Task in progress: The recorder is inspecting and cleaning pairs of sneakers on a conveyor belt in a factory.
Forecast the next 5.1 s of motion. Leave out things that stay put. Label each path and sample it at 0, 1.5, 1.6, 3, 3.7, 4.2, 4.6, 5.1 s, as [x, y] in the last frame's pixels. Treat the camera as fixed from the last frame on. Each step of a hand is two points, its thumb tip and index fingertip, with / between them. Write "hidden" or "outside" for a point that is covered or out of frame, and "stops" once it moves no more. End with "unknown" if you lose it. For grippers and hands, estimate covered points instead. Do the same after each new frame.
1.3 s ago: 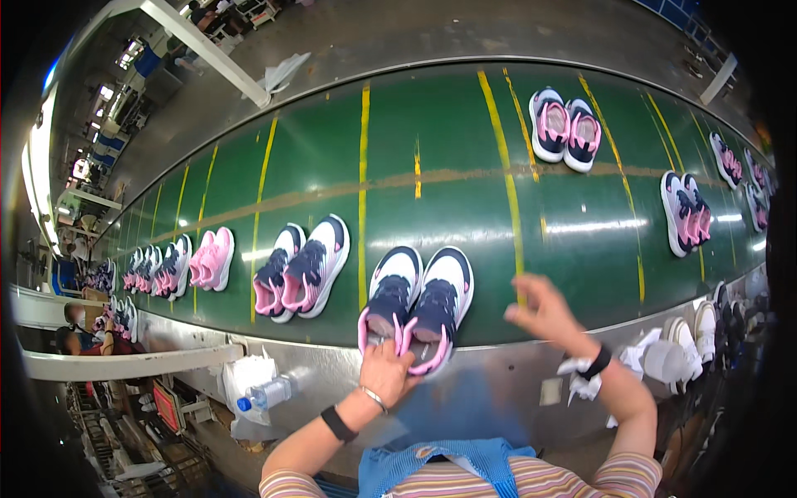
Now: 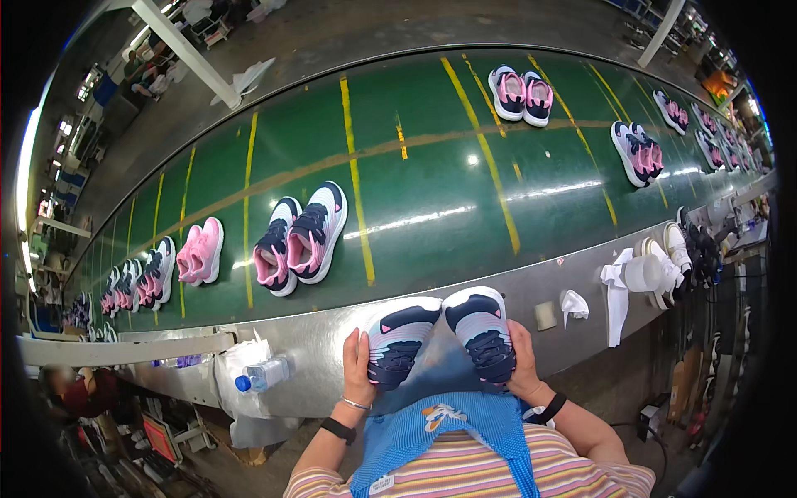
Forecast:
navy, white and pink sneaker: [398, 339] [377, 338] [376, 339] [375, 347] [363, 343] [353, 341] [369, 330] [386, 335]
navy, white and pink sneaker: [481, 332] [442, 332] [441, 333] [437, 338] [422, 341] [427, 331] [425, 324] [429, 322]
left hand: [376, 358]/[364, 332] [377, 344]/[402, 331] [376, 342]/[401, 329] [364, 363]/[355, 333] [367, 359]/[350, 337] [358, 335]/[343, 322] [349, 338]/[362, 327] [373, 343]/[373, 334]
right hand: [487, 365]/[510, 321] [450, 336]/[436, 328] [448, 335]/[435, 328] [457, 354]/[466, 320] [422, 356]/[448, 320] [434, 334]/[462, 305] [461, 336]/[447, 332] [418, 382]/[414, 373]

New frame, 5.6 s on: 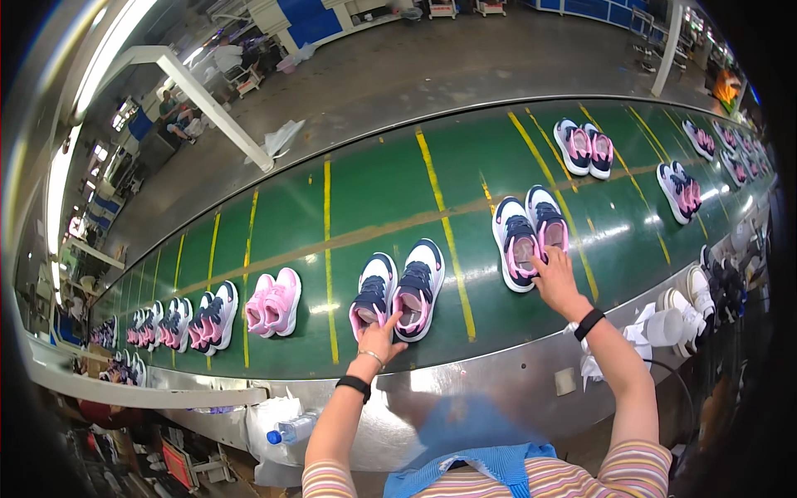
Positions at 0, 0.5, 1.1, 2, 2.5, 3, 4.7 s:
navy, white and pink sneaker: [372, 296] [418, 396] [408, 409] [396, 417] [398, 400] [388, 405] [364, 416]
navy, white and pink sneaker: [417, 289] [464, 391] [473, 408] [470, 425] [457, 398] [446, 404] [420, 411]
left hand: [403, 347]/[398, 315] [436, 454]/[439, 432] [402, 431]/[386, 404] [382, 432]/[384, 412] [400, 410]/[414, 396] [375, 409]/[401, 403] [358, 423]/[359, 397]
right hand: [537, 288]/[533, 269] [463, 431]/[484, 390] [478, 434]/[499, 392] [489, 441]/[488, 411] [463, 410]/[457, 397] [456, 404]/[442, 400] [428, 420]/[443, 389]

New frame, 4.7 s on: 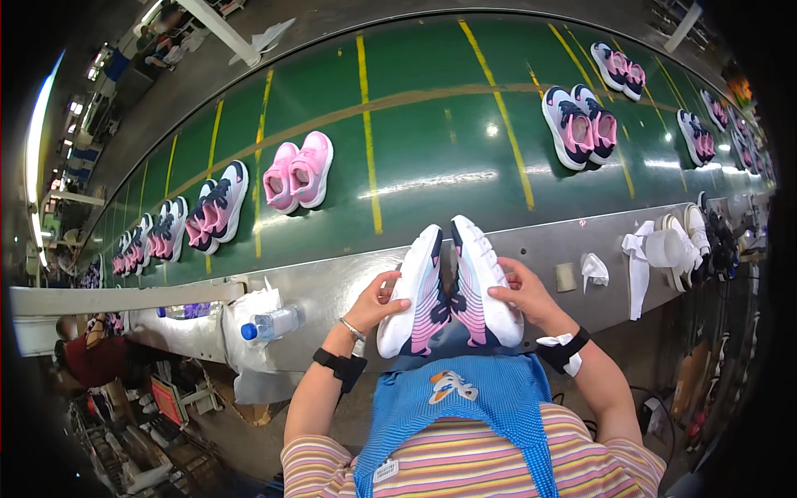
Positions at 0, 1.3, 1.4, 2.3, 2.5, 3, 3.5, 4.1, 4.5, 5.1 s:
navy, white and pink sneaker: [415, 294] [409, 272] [414, 266] [435, 45] [427, 46] stops
navy, white and pink sneaker: [481, 283] [464, 259] [467, 266] [467, 38] [459, 37] [458, 49] stops
pink strap sneaker: [281, 177] [281, 177] [281, 177] [281, 171] [278, 173] [359, 286] [349, 292] [360, 305] [352, 310] [322, 326]
pink strap sneaker: [310, 168] [310, 168] [310, 168] [310, 168] [311, 168] [404, 285] [404, 293] [409, 294] [403, 304] [407, 323]
left hand: [407, 303]/[401, 275] [388, 278]/[404, 274] [390, 290]/[406, 285] [312, 221]/[301, 197] [315, 217]/[306, 204] [398, 356]/[394, 336] [362, 313]/[337, 292] [363, 316]/[378, 297] [358, 315]/[370, 296] [324, 331]/[330, 303]
right hand: [489, 292]/[496, 262] [487, 272]/[472, 267] [493, 290]/[489, 277] [468, 84]/[459, 64] [458, 87]/[449, 60] [418, 330]/[434, 284] [427, 315]/[432, 282] [419, 300]/[408, 291] [410, 309]/[401, 296] [423, 329]/[415, 301]

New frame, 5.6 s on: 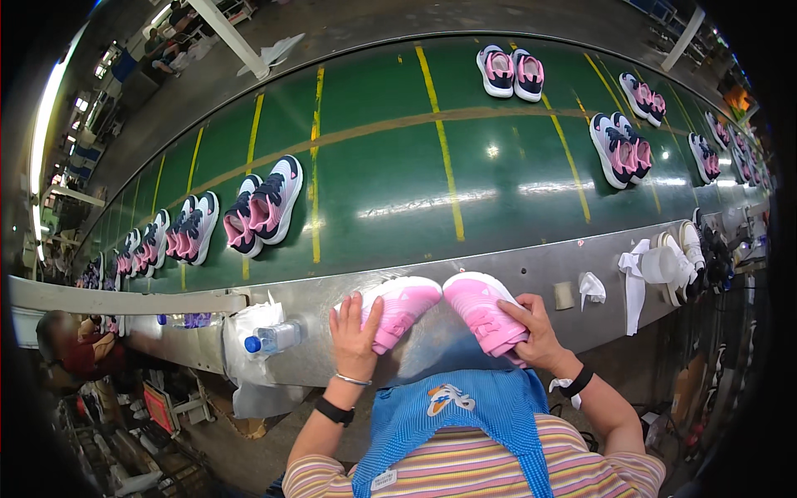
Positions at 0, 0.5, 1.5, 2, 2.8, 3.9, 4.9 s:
pink strap sneaker: [396, 311] [407, 310] [395, 309] [394, 300] [377, 286] [377, 279] [408, 272]
pink strap sneaker: [486, 314] [462, 302] [447, 293] [437, 290] [425, 281] [441, 295] [441, 295]
small white cleaning cloth: [592, 288] [592, 288] [592, 288] [592, 288] [592, 288] [592, 288] [414, 325]
left hand: [379, 328]/[384, 300] [383, 319]/[376, 297] [378, 308]/[387, 293] [373, 297]/[378, 288] [352, 278]/[379, 272] [344, 275]/[379, 273] [386, 266]/[414, 260]
right hand: [512, 340]/[501, 306] [489, 314]/[492, 288] [477, 288]/[473, 275] [469, 279]/[473, 268] [475, 256]/[456, 258] [503, 303]/[502, 295] [425, 314]/[420, 308]

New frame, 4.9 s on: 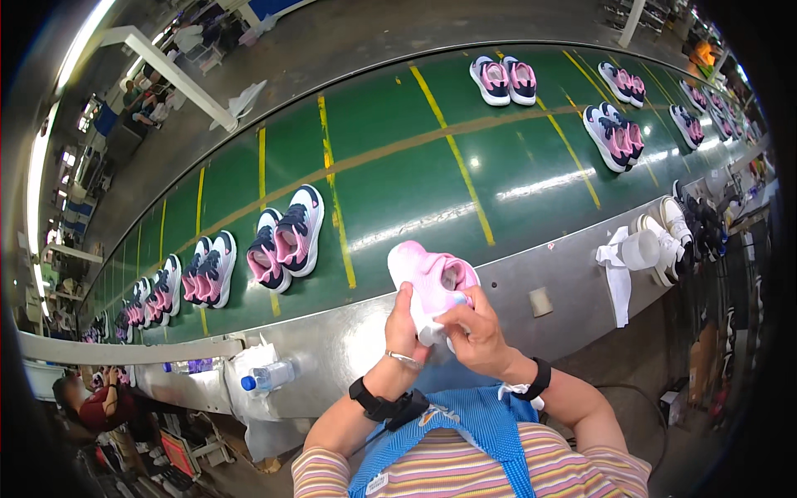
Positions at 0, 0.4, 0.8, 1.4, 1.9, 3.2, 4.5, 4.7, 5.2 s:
pink strap sneaker: [425, 286] [403, 287] [380, 284] [367, 288] [359, 311] [352, 327] [346, 327] [363, 331] [430, 160]
pink strap sneaker: [462, 276] [462, 276] [462, 276] [462, 276] [462, 276] [395, 307] [404, 325] [399, 328] [471, 164]
small white cleaning cloth: [438, 334] [481, 250] [395, 333] [405, 310] [444, 298] [420, 362] [450, 329] [427, 346] [492, 192]
left hand: [403, 284]/[428, 275] [382, 286]/[403, 274] [371, 292]/[389, 278] [342, 285]/[369, 270] [340, 319]/[365, 308] [400, 316]/[411, 304] [367, 364]/[359, 349] [373, 359]/[360, 336] [439, 195]/[428, 188]
right hand: [447, 322]/[442, 317] [486, 244]/[484, 238] [412, 321]/[404, 313] [419, 304]/[417, 297] [454, 299]/[448, 289] [427, 352]/[424, 342] [439, 331]/[446, 321] [419, 353]/[428, 337] [483, 195]/[486, 196]

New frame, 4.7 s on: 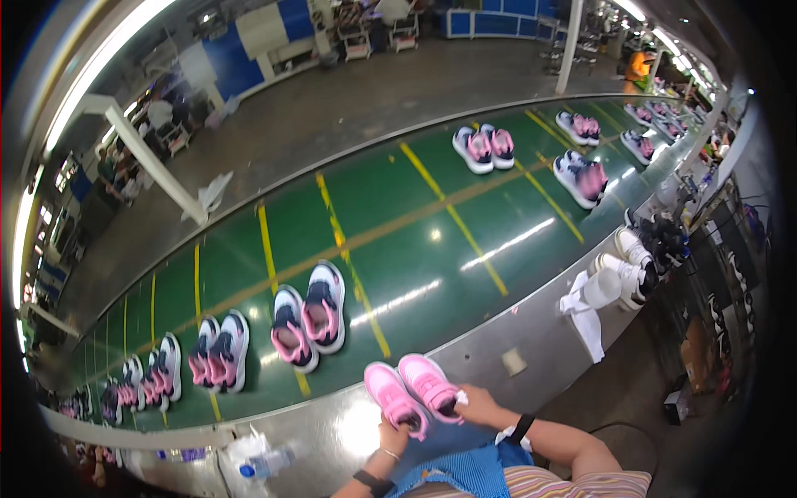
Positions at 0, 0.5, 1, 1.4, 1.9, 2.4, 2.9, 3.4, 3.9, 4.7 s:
pink strap sneaker: [394, 398] [436, 233] stops
pink strap sneaker: [431, 387] [468, 233] [465, 227] stops
navy, white and pink sneaker: [291, 327] [291, 327] [286, 321] [313, 366] [346, 410] [360, 419] [352, 433] [343, 445] [368, 420] [364, 402]
navy, white and pink sneaker: [324, 306] [324, 306] [323, 307] [359, 352] [410, 395] [421, 400] [413, 412] [455, 406] [525, 334] [462, 393]
small white cleaning cloth: [461, 397] [489, 255] [513, 324] [540, 337] stops
left hand: [407, 424]/[387, 406] [446, 264]/[433, 259] [332, 367]/[314, 336] [361, 417]/[349, 403] [358, 443]/[346, 427] [356, 440]/[333, 416] [334, 438]/[332, 420] [348, 450]/[346, 433] [361, 418]/[365, 395] [367, 412]/[377, 402]
right hand: [455, 406]/[457, 391] [480, 259]/[482, 259] [515, 317]/[508, 305] [540, 348]/[536, 335] [428, 424]/[440, 395] [429, 435]/[446, 389] [429, 440]/[440, 396] [476, 424]/[478, 401] [550, 349]/[545, 342] [484, 394]/[468, 390]

